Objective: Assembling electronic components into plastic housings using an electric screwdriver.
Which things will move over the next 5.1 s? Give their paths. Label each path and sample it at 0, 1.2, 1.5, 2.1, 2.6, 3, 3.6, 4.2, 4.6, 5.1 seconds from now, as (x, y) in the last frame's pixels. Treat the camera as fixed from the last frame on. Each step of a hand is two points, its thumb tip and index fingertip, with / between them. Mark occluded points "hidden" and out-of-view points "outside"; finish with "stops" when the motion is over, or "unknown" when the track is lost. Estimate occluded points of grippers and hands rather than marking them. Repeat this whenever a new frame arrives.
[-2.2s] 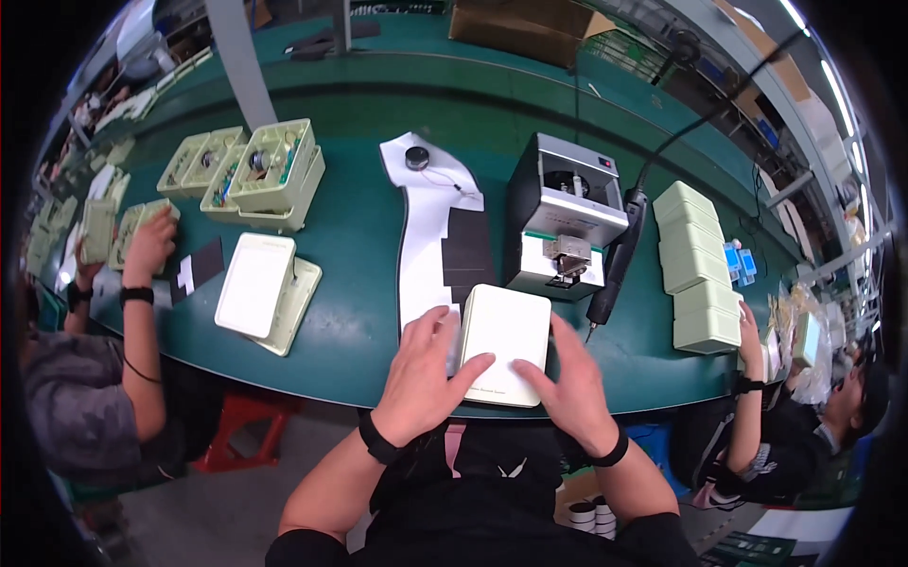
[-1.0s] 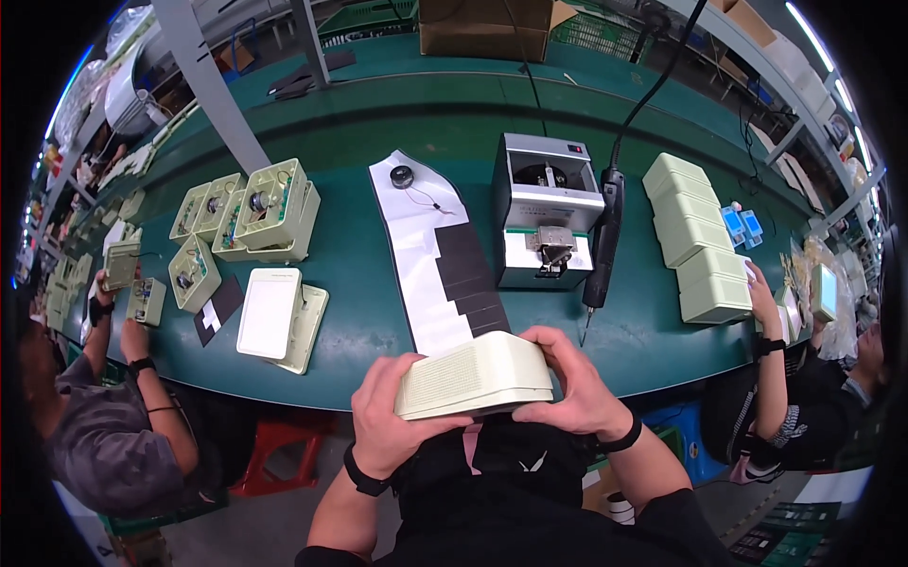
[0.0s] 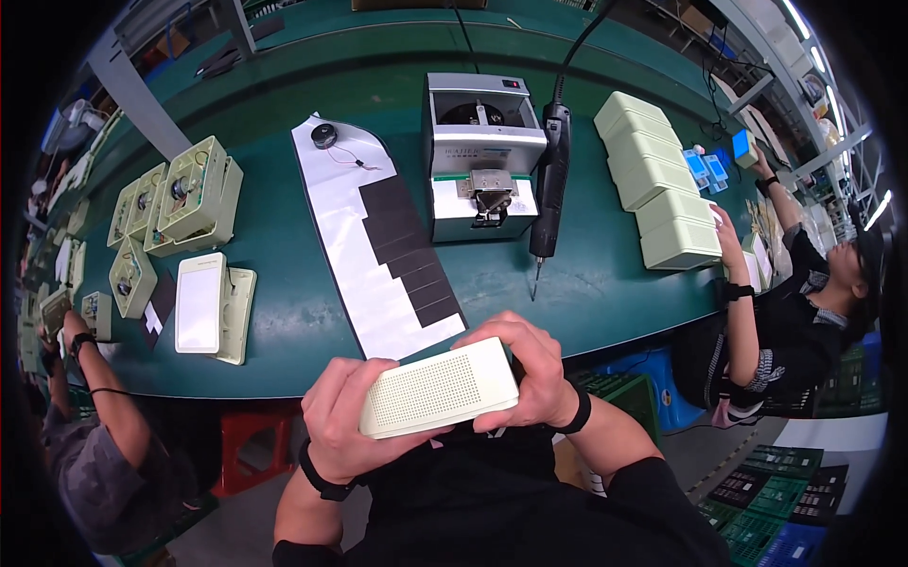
closed pale green speaker housing: (438, 388) (459, 395) (432, 379) (423, 379) (410, 369) (415, 376) (426, 387) (466, 450) stops
left hand: (440, 419)/(390, 368) (467, 458)/(378, 384) (428, 445)/(350, 364) (407, 439)/(344, 358) (386, 437)/(332, 354) (390, 445)/(335, 342) (379, 437)/(349, 355) (429, 443)/(478, 426) (451, 443)/(480, 421) (470, 444)/(491, 419)
right hand: (461, 438)/(469, 333) (561, 343)/(477, 336) (499, 388)/(465, 328) (449, 422)/(454, 328) (458, 403)/(448, 318) (461, 399)/(454, 329) (459, 413)/(457, 340) (498, 482)/(491, 383) (499, 510)/(479, 408) (500, 508)/(477, 411)

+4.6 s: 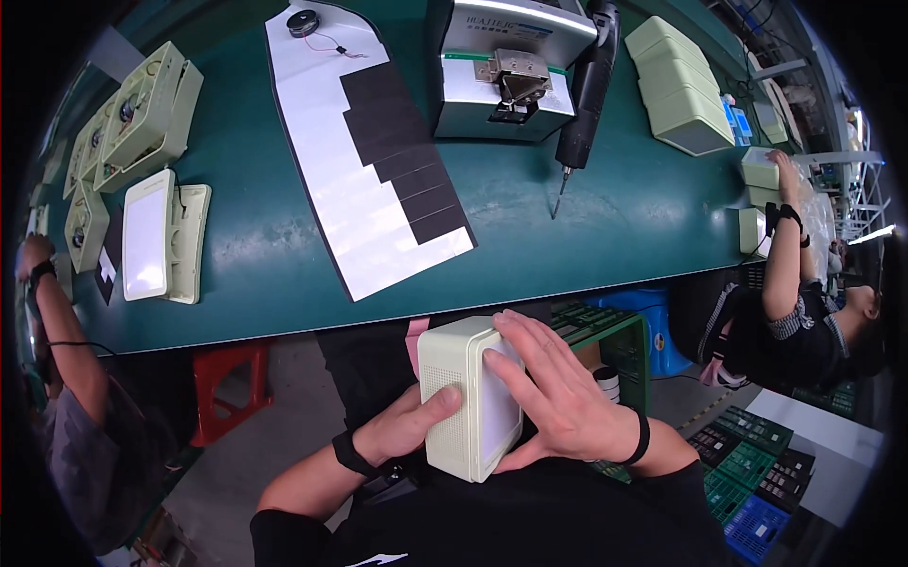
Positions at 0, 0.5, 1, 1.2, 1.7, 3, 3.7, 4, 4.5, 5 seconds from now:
closed pale green speaker housing: (470, 397) (471, 398) (501, 398) (509, 399) (505, 386) (365, 42) (362, 53) stops
pale green lid with white panel: (148, 235) (148, 235) (148, 235) (148, 235) (148, 235) (148, 235) (165, 233) (301, 199) (534, 313) (594, 268)
pale green housing base with speaker and circuit board: (142, 105) (142, 105) (142, 105) (142, 105) (142, 105) (142, 105) (142, 105) (142, 105) (134, 117) (410, 225)
left hand: (450, 392)/(477, 358) (476, 396)/(492, 358) (511, 464)/(497, 357) (514, 453)/(494, 368) (512, 443)/(492, 371) (316, 329)/(272, 276) (194, 273)/(114, 234) (179, 199)/(111, 169) (164, 123)/(104, 128) (412, 305)/(338, 219)
right hand: (501, 468)/(487, 351) (501, 465)/(485, 354) (540, 435)/(492, 345) (528, 435)/(494, 351) (525, 427)/(502, 346) (361, 97)/(355, 79) (205, 230)/(229, 208) (315, 183)/(310, 160) (556, 321)/(543, 283) (613, 277)/(611, 244)

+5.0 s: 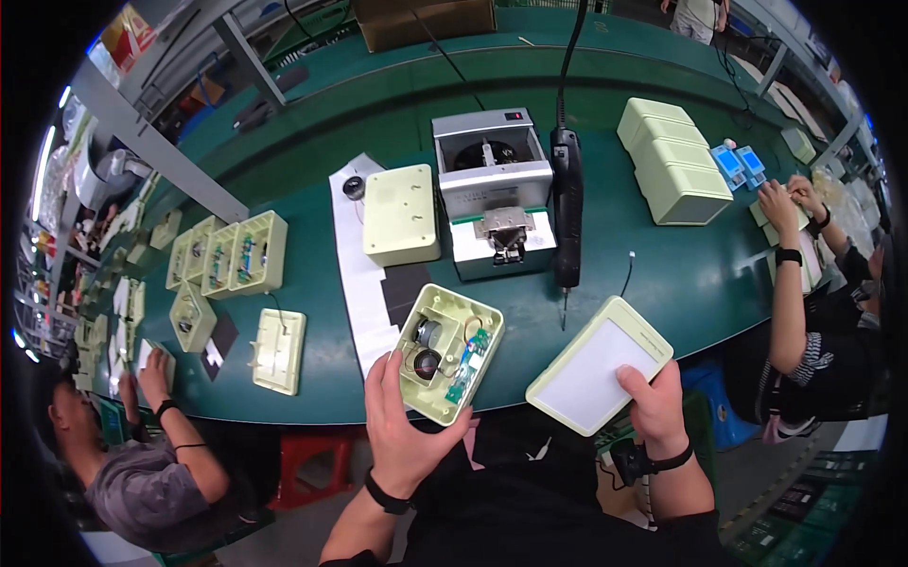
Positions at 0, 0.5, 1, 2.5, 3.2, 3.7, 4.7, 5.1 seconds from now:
pale green lid with white panel: (599, 367) (553, 414) (521, 440) (487, 446) (484, 443) (489, 442) (492, 440) (471, 383)
pale green housing base with speaker and circuit board: (444, 353) (472, 354) stops
left hand: (455, 407)/(396, 350) (500, 474)/(465, 411) (489, 456)/(497, 430) (468, 456)/(469, 439) (470, 454)/(473, 437) (477, 456)/(478, 437) (474, 455)/(475, 433) (452, 347)/(446, 331)
right hand: (616, 372)/(615, 343) (570, 420)/(560, 376) (580, 355)/(558, 347) (527, 371)/(512, 360) (526, 367)/(513, 356) (527, 374)/(513, 357) (530, 377)/(519, 358) (510, 394)/(495, 308)

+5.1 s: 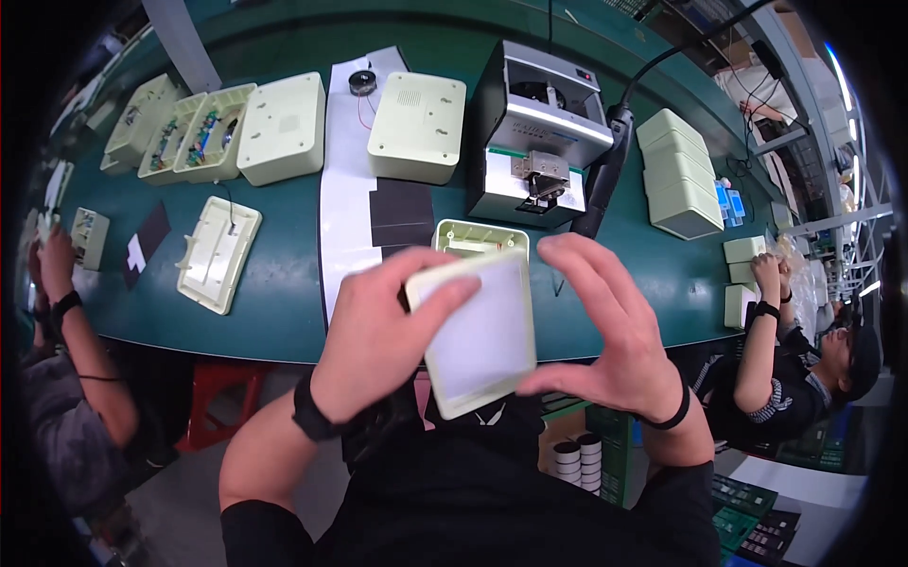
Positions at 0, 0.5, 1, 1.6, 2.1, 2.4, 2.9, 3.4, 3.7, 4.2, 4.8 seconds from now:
pale green lid with white panel: (475, 332) (500, 277) (532, 275) (503, 292) (492, 284) (493, 284) (488, 285) (478, 289) (478, 290) (466, 360) (519, 370)
pale green housing base with speaker and circuit board: (480, 238) (480, 238) (480, 238) (480, 238) (480, 238) (480, 238) (480, 238) (480, 238) (432, 284) (490, 312) (538, 328)
left hand: (464, 285)/(449, 266) (465, 210)/(464, 216) (486, 216)/(467, 185) (500, 379)/(494, 355) (499, 374)/(483, 366) (499, 375)/(484, 366) (504, 378)/(489, 354) (446, 419)/(437, 378) (430, 317)/(402, 262) (460, 362)/(424, 289) (506, 395)/(448, 317)
right hand: (527, 351)/(548, 251) (539, 374)/(563, 254) (541, 364)/(544, 199) (510, 375)/(507, 233) (504, 367)/(490, 232) (509, 364)/(491, 232) (506, 368)/(487, 237) (491, 371)/(478, 241) (489, 329)/(537, 228) (506, 380)/(538, 299) (581, 372)/(541, 297)

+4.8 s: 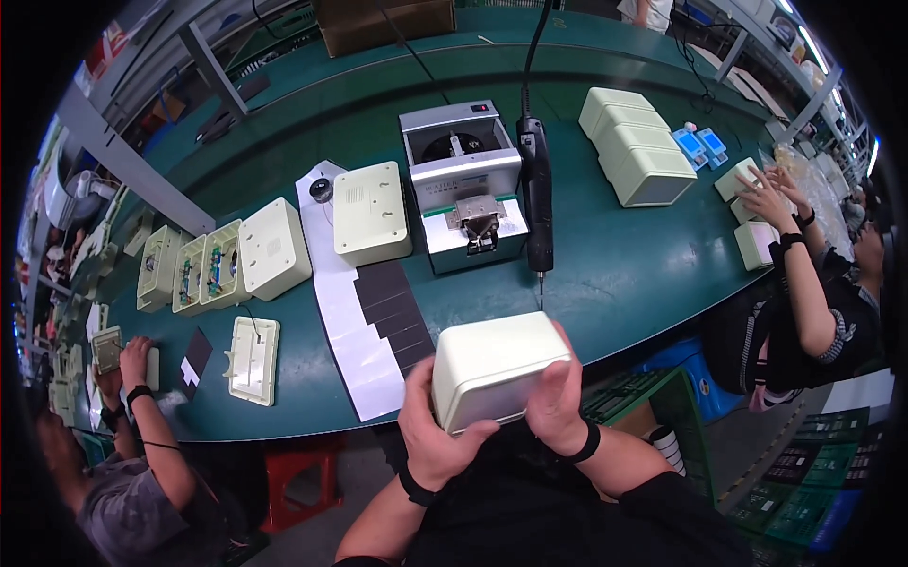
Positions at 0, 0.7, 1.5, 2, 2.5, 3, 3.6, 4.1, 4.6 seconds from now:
pale green lid with white panel: (505, 394) (388, 414) (358, 231) (368, 236) stops
pale green housing base with speaker and circuit board: (497, 354) (385, 379) (365, 181) (357, 188) stops
pale green lid with white panel: (253, 360) (253, 360) (253, 360) (253, 360) (272, 362) (446, 336) (503, 360) (576, 302) (541, 350)
pale green housing base with speaker and circuit board: (221, 265) (221, 265) (221, 265) (221, 265) (221, 265) (227, 264) (197, 259) (425, 343) (460, 342)
left hand: (500, 419)/(441, 364) (395, 421)/(334, 368) (299, 387)/(242, 367) (263, 360)/(216, 339) (295, 391)/(237, 346) (252, 306)/(231, 287) (230, 295)/(220, 292) (431, 420)/(436, 404) (511, 431)/(484, 371)
right hand: (549, 383)/(518, 322) (421, 406)/(379, 343) (388, 235)/(378, 208) (361, 353)/(347, 322) (389, 380)/(381, 342) (495, 322)/(487, 294) (552, 354)/(547, 327) (638, 306)/(632, 273) (607, 340)/(593, 303)

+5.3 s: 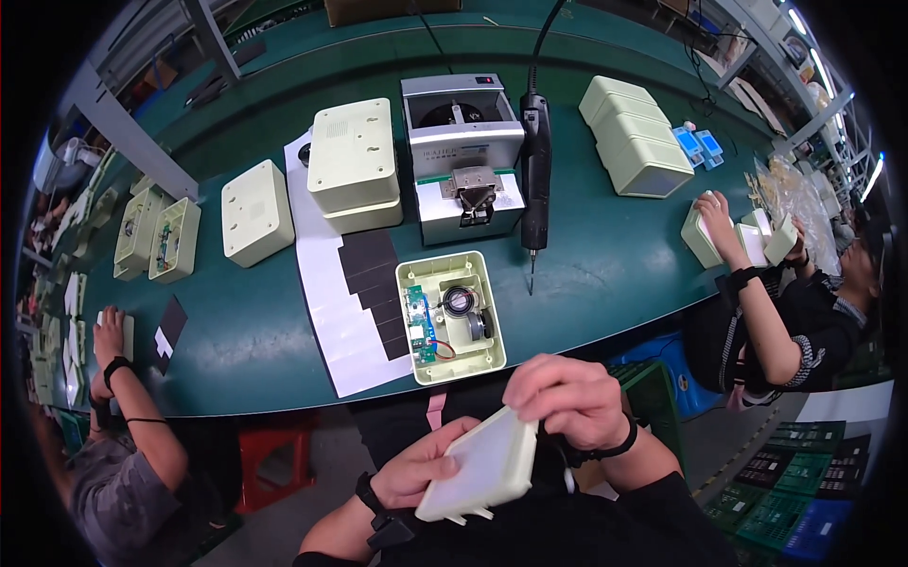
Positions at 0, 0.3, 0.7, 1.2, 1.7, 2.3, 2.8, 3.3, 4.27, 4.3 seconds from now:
pale green lid with white panel: (480, 465) (467, 452) (461, 438) (406, 463) (403, 437) (396, 458) (379, 472) (393, 485) (439, 482) (444, 481)
left hand: (452, 456)/(491, 431) (434, 455)/(474, 418) (432, 448)/(466, 402) (352, 471)/(347, 420) (380, 447)/(384, 433) (375, 453)/(388, 423) (361, 466)/(370, 435) (375, 478)/(378, 446) (415, 504)/(416, 487) (421, 499)/(423, 481)
right hand: (536, 451)/(520, 411) (519, 464)/(519, 422) (502, 434)/(498, 409) (518, 397)/(497, 408) (475, 423)/(465, 422) (498, 324)/(506, 315) (493, 279)/(506, 268) (430, 328)/(431, 313) (477, 392)/(458, 395) (475, 395)/(461, 395)

